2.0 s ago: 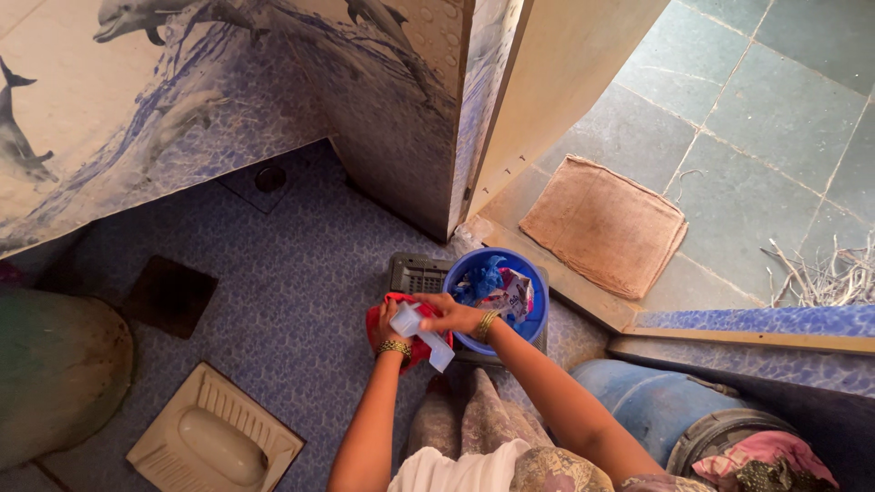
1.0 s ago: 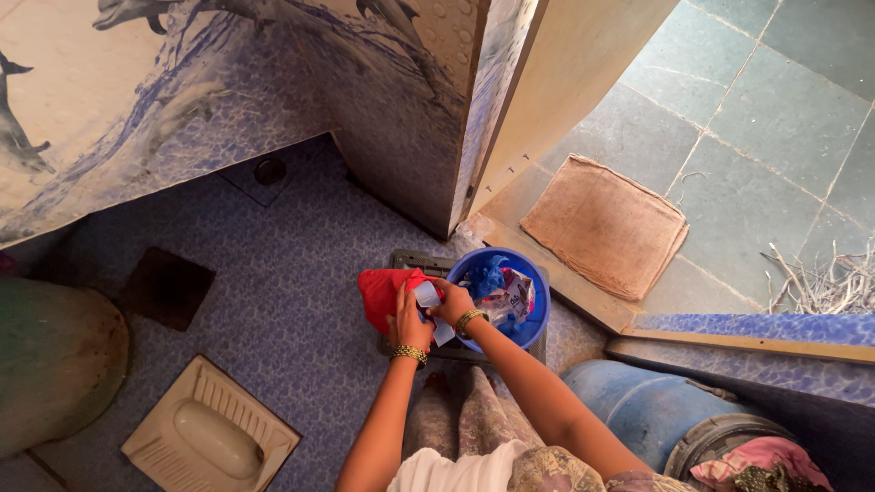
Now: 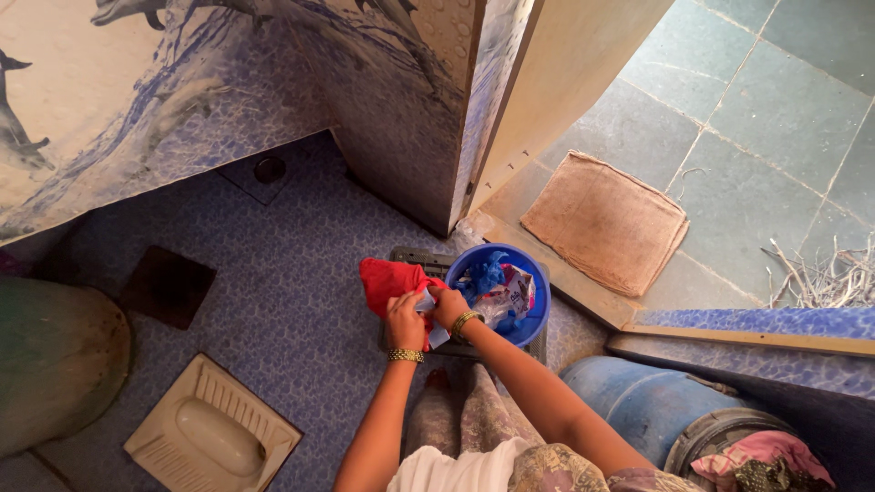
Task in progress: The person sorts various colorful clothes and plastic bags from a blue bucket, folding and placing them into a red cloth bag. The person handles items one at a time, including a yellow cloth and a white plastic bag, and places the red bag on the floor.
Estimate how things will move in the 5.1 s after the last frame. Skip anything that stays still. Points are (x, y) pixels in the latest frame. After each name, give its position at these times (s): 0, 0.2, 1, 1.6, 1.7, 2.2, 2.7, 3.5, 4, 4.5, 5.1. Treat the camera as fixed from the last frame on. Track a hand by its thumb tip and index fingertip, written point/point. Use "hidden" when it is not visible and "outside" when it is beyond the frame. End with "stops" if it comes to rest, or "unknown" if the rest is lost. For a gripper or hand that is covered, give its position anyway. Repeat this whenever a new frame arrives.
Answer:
red cloth bag: (391, 284) (394, 288) (393, 291) (410, 285) (401, 291) (406, 293) (403, 296) (407, 302) (406, 304) (413, 315) (412, 314)
pale blue plastic holder: (429, 314) (426, 309) (432, 336) (428, 304) (427, 304) (428, 294) (421, 303) (410, 317) (408, 319) (407, 321) hidden
left hand: (416, 310)/(421, 296) (410, 303)/(413, 285) (419, 298)/(420, 294) (418, 297)/(422, 303) (418, 293)/(423, 299) (428, 297)/(431, 303) (439, 300)/(442, 309) (414, 317)/(406, 306) (418, 330)/(414, 317) (432, 343)/(433, 332) (421, 369)/(422, 357)
right hand: (423, 315)/(428, 288) (422, 314)/(427, 285) (418, 304)/(422, 300) (423, 293)/(429, 280) (422, 293)/(432, 294) (423, 293)/(434, 289) (426, 288)/(432, 290) (415, 305)/(418, 288) (414, 310)/(429, 285) (423, 317)/(429, 317) (427, 318)/(430, 313)

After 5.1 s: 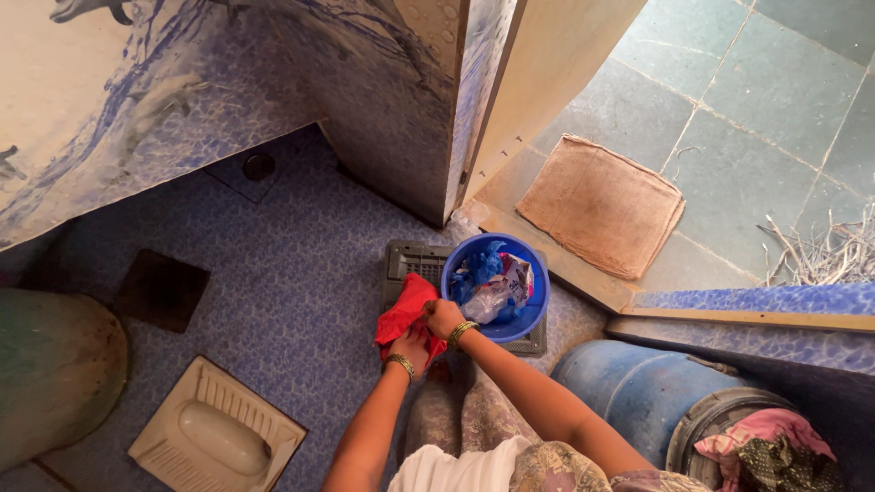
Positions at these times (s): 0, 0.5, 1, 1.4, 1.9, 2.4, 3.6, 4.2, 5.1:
red cloth bag: (406, 312) (403, 317) (410, 283) (409, 292) (409, 291) (409, 293) (407, 306) (375, 297) (413, 263)
pale blue plastic holder: hidden hidden hidden (407, 329) (401, 325) (403, 310) (417, 322) hidden hidden
left hand: (417, 367)/(418, 355) (425, 360)/(437, 341) (425, 330)/(426, 317) (399, 328)/(363, 309) (378, 314)/(372, 312) (379, 299)/(379, 302) (410, 293)/(414, 305) (418, 288)/(421, 301) (415, 269)/(419, 283)
right hand: (421, 315)/(424, 310) (427, 313)/(429, 316) (441, 289)/(436, 291) (442, 283)/(438, 286) (445, 281)/(438, 284) (442, 279)/(441, 284) (426, 333)/(409, 296) (407, 326)/(397, 302) (419, 308)/(420, 309)

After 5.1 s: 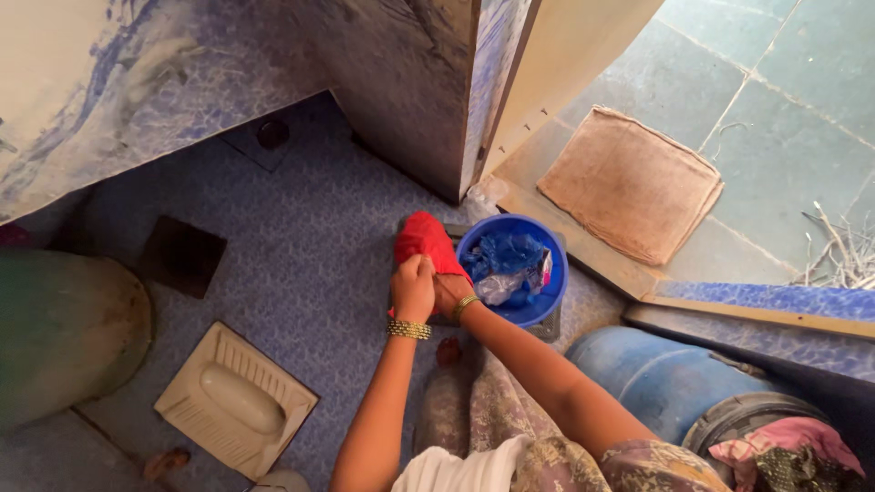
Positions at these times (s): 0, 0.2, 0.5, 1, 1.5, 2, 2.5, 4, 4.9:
red cloth bag: (425, 246) (413, 249) (415, 260) (416, 269) (415, 269) (399, 310) (426, 298) (428, 292) (391, 296)
pale blue plastic holder: hidden hidden (431, 295) (417, 296) (410, 288) (409, 299) (426, 294) (435, 288) (425, 281)
crumpled blue plastic bag: (505, 256) (505, 256) (505, 256) (505, 256) (505, 256) (505, 256) (500, 244) (500, 258) (428, 309)
left hand: (426, 255)/(430, 269) (421, 255)/(422, 268) (422, 266)/(423, 278) (414, 275)/(379, 263) (381, 299)/(377, 288) (376, 285)/(377, 287) (388, 284)/(390, 284) (397, 275)/(398, 277) (398, 271)/(400, 272)
right hand: (431, 290)/(432, 291) (431, 288)/(426, 278) (428, 273)/(419, 248) (426, 245)/(425, 251) (440, 241)/(434, 242) (437, 277)/(435, 275) (506, 260)/(510, 250) (517, 229)/(511, 230) (421, 295)/(431, 280)

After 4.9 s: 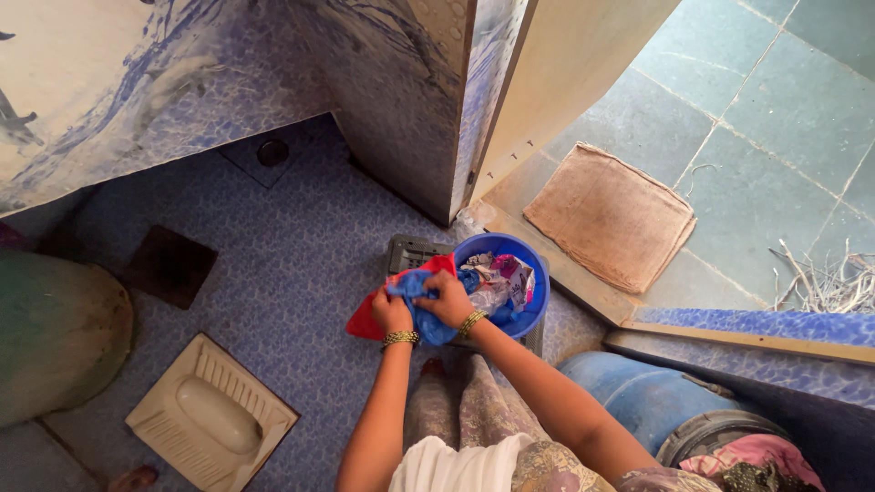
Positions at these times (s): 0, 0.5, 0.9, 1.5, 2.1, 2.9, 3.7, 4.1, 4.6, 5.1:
red cloth bag: (386, 303) (389, 302) (395, 292) (395, 296) (409, 292) (404, 292) (412, 286) (403, 293) (409, 287) (412, 286)
pale blue plastic holder: (419, 291) (414, 287) (414, 286) (420, 286) (422, 286) (429, 282) (430, 277) (428, 283) (422, 272) (427, 278)
crumpled blue plastic bag: (425, 303) (425, 307) (426, 304) (418, 311) (423, 304) (426, 303) (436, 296) (427, 303) (437, 290) (421, 301)
right hand: (416, 303)/(426, 289) (422, 324)/(420, 317) (429, 318)/(426, 306) (421, 329)/(420, 321) (425, 317)/(428, 305) (431, 316)/(426, 301) (428, 317)/(426, 309) (427, 323)/(425, 314) (443, 302)/(453, 269) (424, 314)/(422, 302)

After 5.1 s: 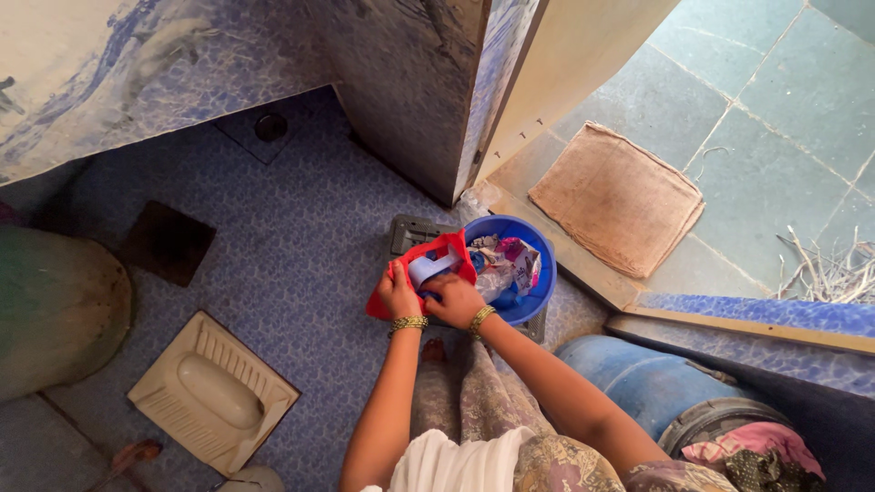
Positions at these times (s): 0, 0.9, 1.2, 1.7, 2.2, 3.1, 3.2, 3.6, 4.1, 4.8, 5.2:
red cloth bag: (417, 273) (414, 281) (411, 281) (419, 273) (431, 262) (496, 238) (496, 238) (496, 244) (511, 237) (576, 244) (594, 256)
pale blue plastic holder: (432, 265) (429, 272) (431, 270) (445, 271) (452, 253) (509, 227) (509, 227) (506, 237) (522, 229) (588, 239) (604, 253)
crumpled blue plastic bag: (428, 291) (434, 293) (435, 292) (442, 295) (447, 283) (498, 256) (497, 258) (495, 267) (509, 259) (568, 263) (582, 272)
left hand: (394, 262)/(406, 267) (394, 261)/(405, 272) (400, 257)/(409, 267) (432, 260)/(432, 250) (433, 242)/(427, 222) (455, 235)/(453, 231) (454, 237)/(453, 233) (466, 241)/(464, 234) (467, 234)/(468, 223) (484, 252)/(483, 247) (490, 259)/(488, 257)
right hand: (430, 302)/(428, 290) (455, 273)/(461, 252) (454, 287)/(457, 249) (460, 284)/(465, 252) (467, 274)/(472, 245) (527, 257)/(539, 238) (527, 257)/(541, 238) (527, 263)/(540, 239) (542, 259)/(559, 242) (598, 273)/(619, 264) (609, 284)/(633, 277)

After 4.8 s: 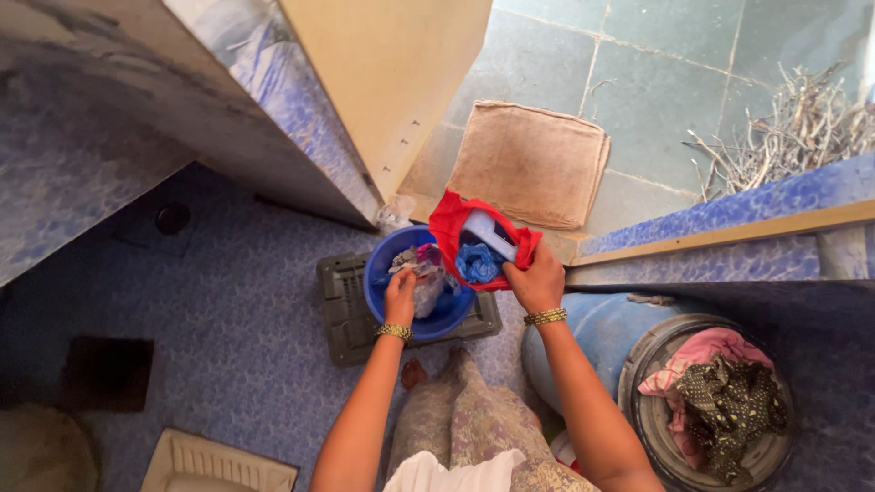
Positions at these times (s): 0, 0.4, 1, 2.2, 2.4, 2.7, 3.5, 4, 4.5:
red cloth bag: (479, 242) (505, 246) (509, 257) (501, 267) (509, 262) (492, 269) (495, 272) (490, 272) (490, 277)
pale blue plastic holder: (488, 234) (514, 240) (518, 253) (507, 266) (514, 263) (496, 266) (491, 274) stops
crumpled blue plastic bag: (477, 262) (499, 265) (503, 273) (494, 279) (501, 274) (489, 281) (486, 283) stops
left hand: (412, 272)/(413, 267) (422, 277)/(422, 274) (444, 274)/(443, 269) (493, 283)/(491, 265) (493, 279)/(491, 258) (491, 283)/(489, 256) (495, 281)/(489, 254) (456, 284)/(454, 266) (416, 294)/(417, 287)
right hand: (506, 263)/(525, 248) (526, 268)/(546, 254) (526, 279)/(546, 263) (506, 293)/(524, 285) (513, 289)/(534, 280) (495, 290)/(515, 278) (485, 291)/(508, 278) (483, 285)/(483, 279) (448, 287)/(445, 282)

